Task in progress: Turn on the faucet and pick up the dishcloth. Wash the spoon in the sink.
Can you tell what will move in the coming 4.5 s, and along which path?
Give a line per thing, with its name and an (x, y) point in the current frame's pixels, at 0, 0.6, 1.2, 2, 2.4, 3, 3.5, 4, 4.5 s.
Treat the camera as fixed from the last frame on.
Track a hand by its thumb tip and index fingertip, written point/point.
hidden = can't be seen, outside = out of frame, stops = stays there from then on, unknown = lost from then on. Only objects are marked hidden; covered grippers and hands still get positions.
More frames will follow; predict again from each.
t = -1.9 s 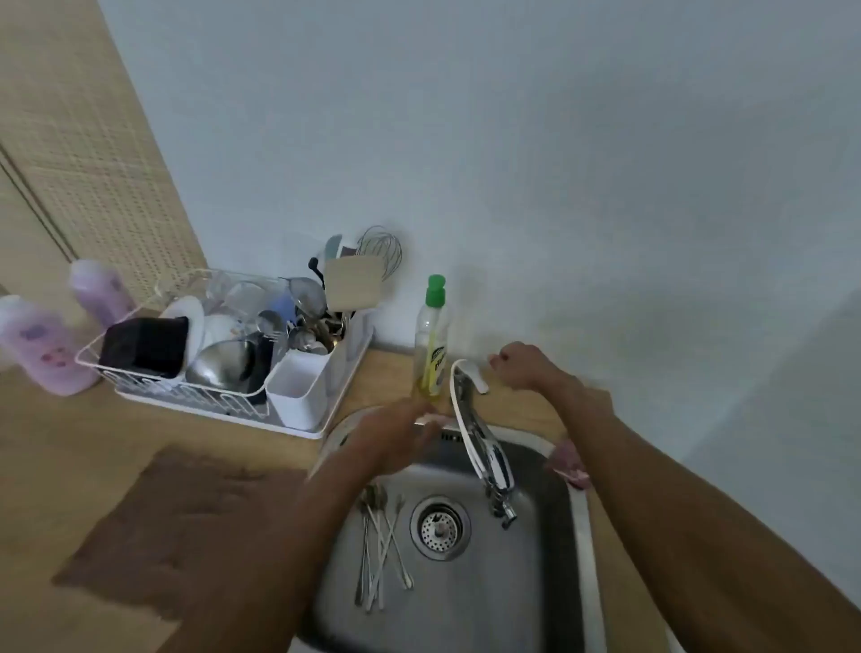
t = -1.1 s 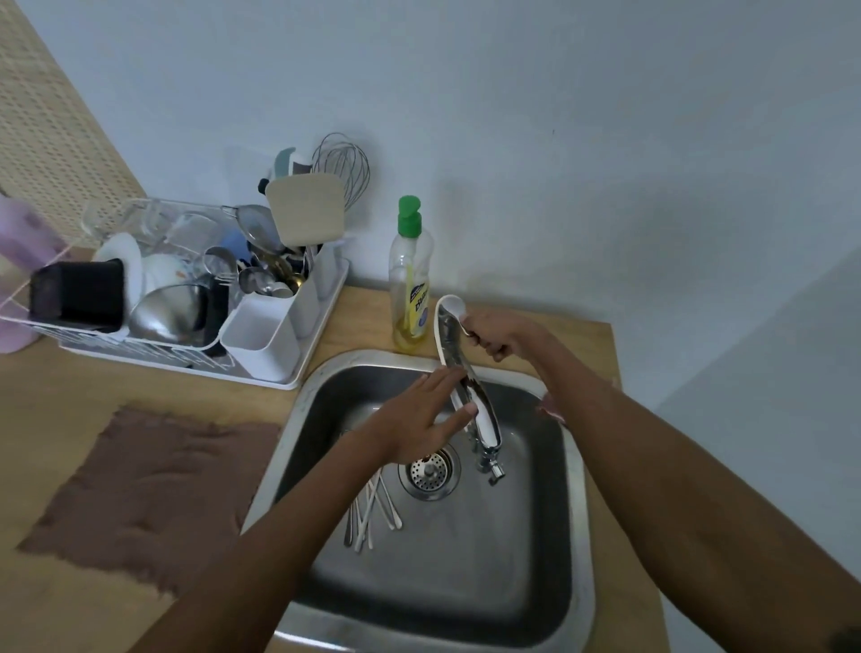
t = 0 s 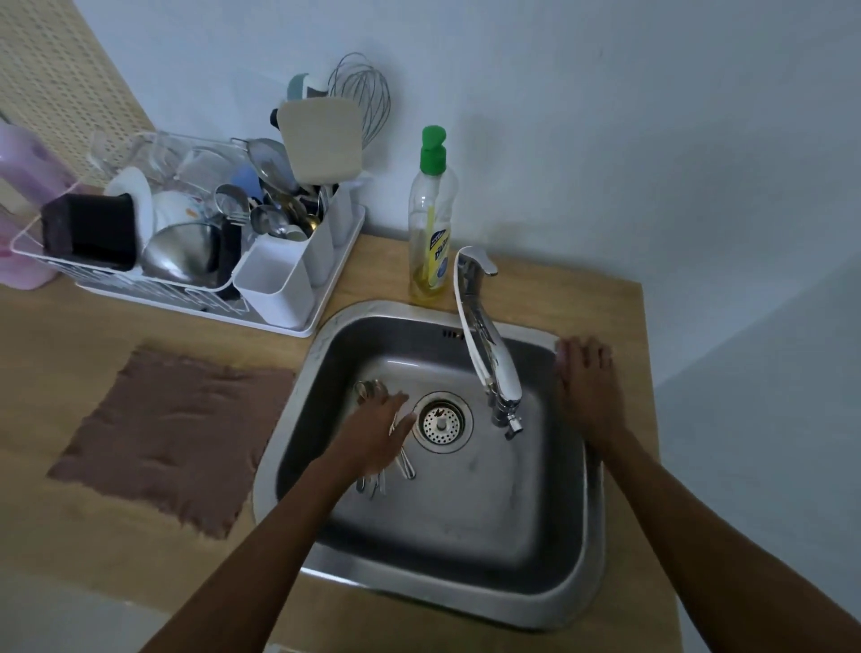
small pink dishcloth: (561, 355) (468, 440) (471, 438) (458, 428) (462, 415) (461, 434) (462, 436) stops
long metal spoon: (389, 435) (389, 435) (388, 442) (446, 471) (452, 465) (455, 476) stops
left hand: (414, 413)/(407, 394) (387, 443)/(378, 442) (393, 461)/(385, 461) (441, 476)/(447, 502) (445, 471)/(453, 498) (449, 482)/(456, 511) (445, 485)/(451, 516) (442, 486)/(452, 521) (446, 481)/(456, 512)
right hand: (560, 366)/(570, 348) (486, 413)/(467, 415) (500, 417)/(469, 412) (466, 412)/(447, 420) (465, 408)/(453, 413) (469, 418)/(453, 426) (473, 423)/(461, 422) (476, 434)/(452, 438) (473, 417)/(452, 433)

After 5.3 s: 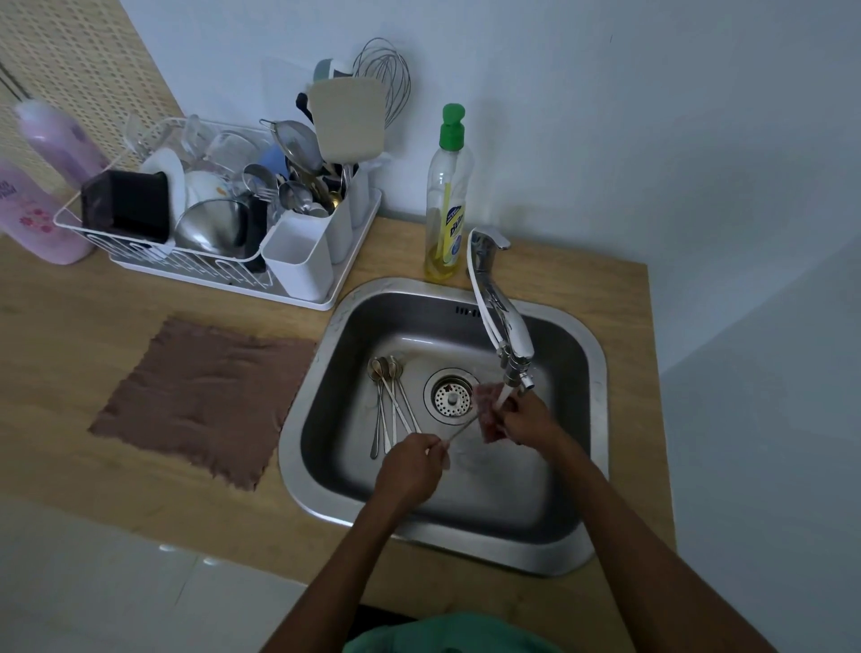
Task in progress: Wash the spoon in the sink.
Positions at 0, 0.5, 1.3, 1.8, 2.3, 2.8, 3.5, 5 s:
long metal spoon: (459, 431) (468, 432) (469, 437) (476, 445) (467, 446) (472, 448) (465, 443) (467, 458)
left hand: (443, 437)/(445, 468) (459, 439)/(465, 468) (463, 440)/(471, 471) (466, 451)/(474, 479) (460, 450)/(468, 477) (465, 452)/(474, 480) (458, 444)/(464, 473) (458, 462)/(464, 492)
right hand: (504, 411)/(486, 401) (499, 401)/(485, 397) (482, 405)/(476, 390) (493, 398)/(479, 397) (484, 407)/(473, 397) (487, 403)/(475, 400) (484, 396)/(471, 400) (479, 404)/(472, 405)

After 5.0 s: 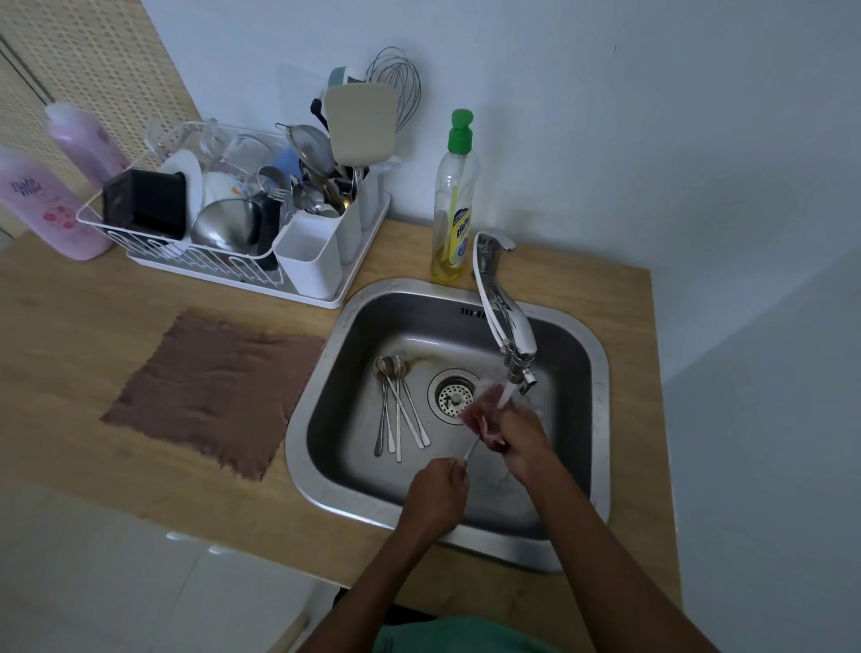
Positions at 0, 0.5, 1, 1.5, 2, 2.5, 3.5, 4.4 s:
small pink dishcloth: (484, 412) (484, 419) (489, 412) (484, 420) (493, 415) (506, 427) (485, 407) (508, 411)
long metal spoon: (470, 452) (475, 453) (476, 452) (474, 457) (491, 467) (495, 388) (461, 372) (458, 373)
left hand: (461, 457)/(466, 486) (468, 456)/(472, 486) (466, 455)/(474, 488) (468, 461)/(477, 489) (480, 480)/(487, 498) (487, 364)/(485, 367) (445, 346)/(444, 351) (417, 349)/(419, 353)
right hand: (483, 401)/(476, 402) (485, 405)/(477, 402) (490, 408)/(482, 398) (485, 403)/(473, 405) (493, 391)/(480, 398) (506, 412)/(496, 424) (479, 386)/(476, 406) (510, 394)/(499, 393)

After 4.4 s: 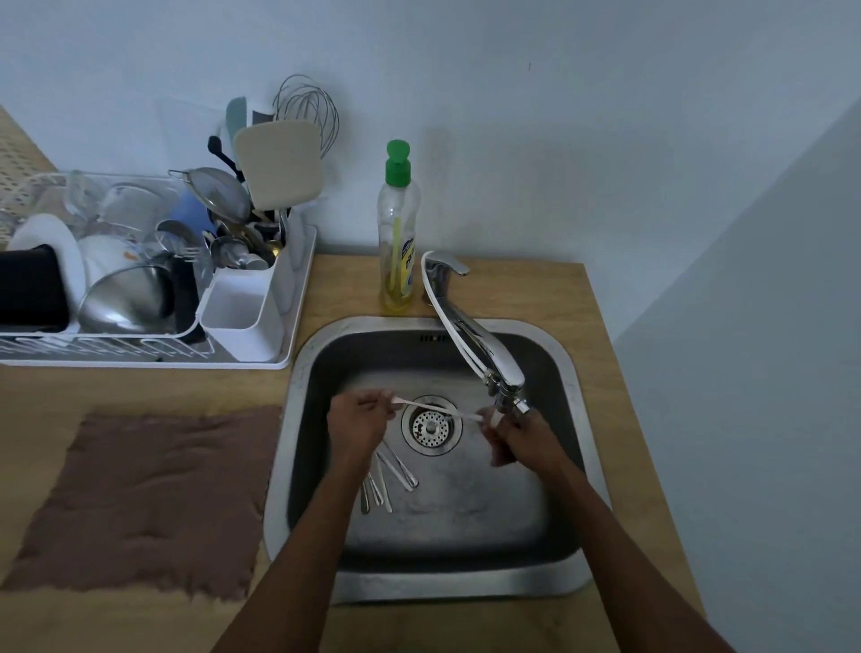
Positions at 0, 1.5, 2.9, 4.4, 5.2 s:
small pink dishcloth: (496, 436) (463, 423) (458, 445) (480, 441) (469, 439)
long metal spoon: (439, 409) (438, 463) (430, 475) (427, 425) (426, 444)
left hand: (390, 395)/(392, 397) (420, 496)/(417, 494) (405, 512)/(404, 512) (378, 424)/(380, 423) (403, 445)/(408, 458)
right hand: (495, 418)/(484, 419) (475, 405)/(461, 415) (468, 424)/(452, 431) (479, 410)/(469, 432) (471, 420)/(464, 429)

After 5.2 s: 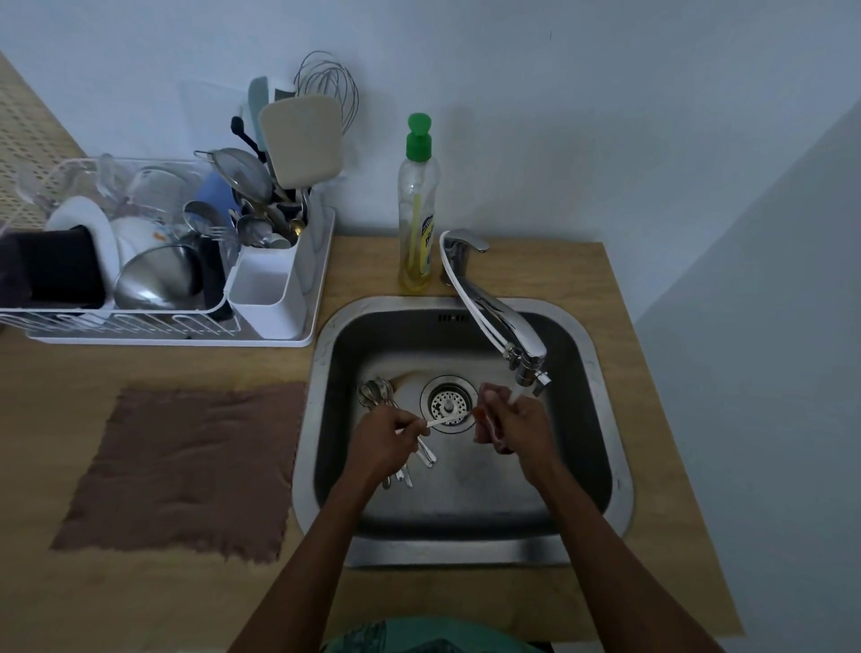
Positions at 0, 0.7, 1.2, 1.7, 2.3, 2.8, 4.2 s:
small pink dishcloth: (488, 415) (494, 408) (529, 403) (555, 410) (496, 415) (500, 413) (487, 422)
long metal spoon: (447, 419) (458, 427) (490, 407) (525, 409) (471, 435) (472, 442) (464, 452)
left hand: (425, 419)/(430, 432) (439, 427)/(447, 442) (478, 408)/(481, 428) (514, 407)/(511, 417) (461, 440)/(470, 462) (466, 446)/(475, 470) (453, 469)/(463, 468)
right hand: (490, 396)/(483, 405) (512, 382)/(493, 397) (544, 374)/(532, 384) (569, 390)/(562, 398) (498, 400)/(484, 406) (504, 398)/(495, 403) (491, 404)/(479, 404)

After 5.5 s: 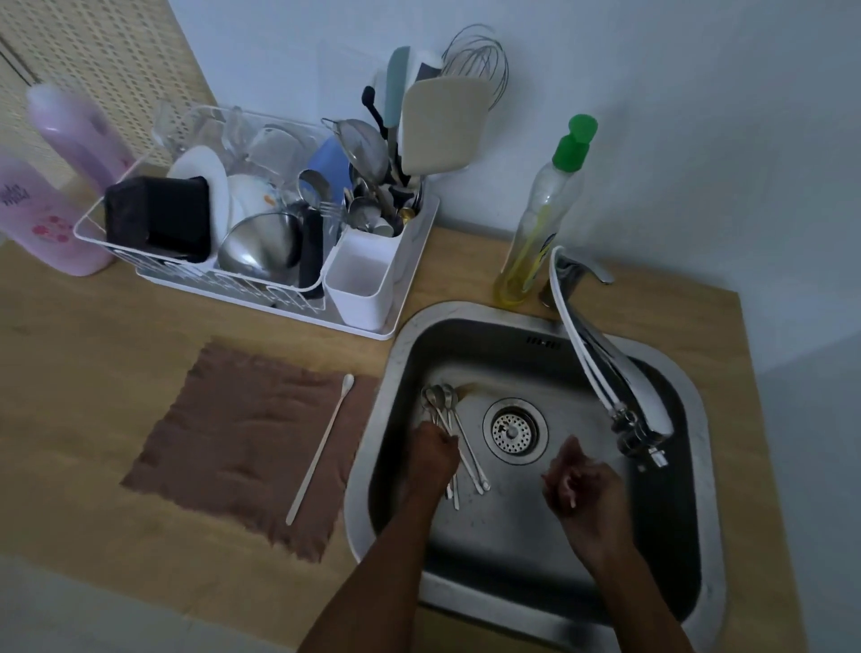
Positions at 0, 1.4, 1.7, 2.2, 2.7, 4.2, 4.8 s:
small pink dishcloth: (564, 475) (574, 464) (580, 458) (582, 445) (575, 456) (592, 467) (588, 472)
long metal spoon: hidden (536, 476) (540, 477) (556, 488) (552, 493) (554, 463) (544, 468)
left hand: (459, 437)/(450, 448) (547, 479)/(542, 485) (545, 482)/(540, 494) (550, 488)/(541, 523) (544, 491)/(545, 519) (537, 456)/(521, 482) (535, 464)/(521, 497)
right hand: (573, 467)/(565, 449) (596, 460)/(573, 445) (604, 450)/(579, 436) (589, 445)/(576, 445) (586, 440)/(561, 445) (602, 448)/(598, 449) (596, 459)/(586, 461)

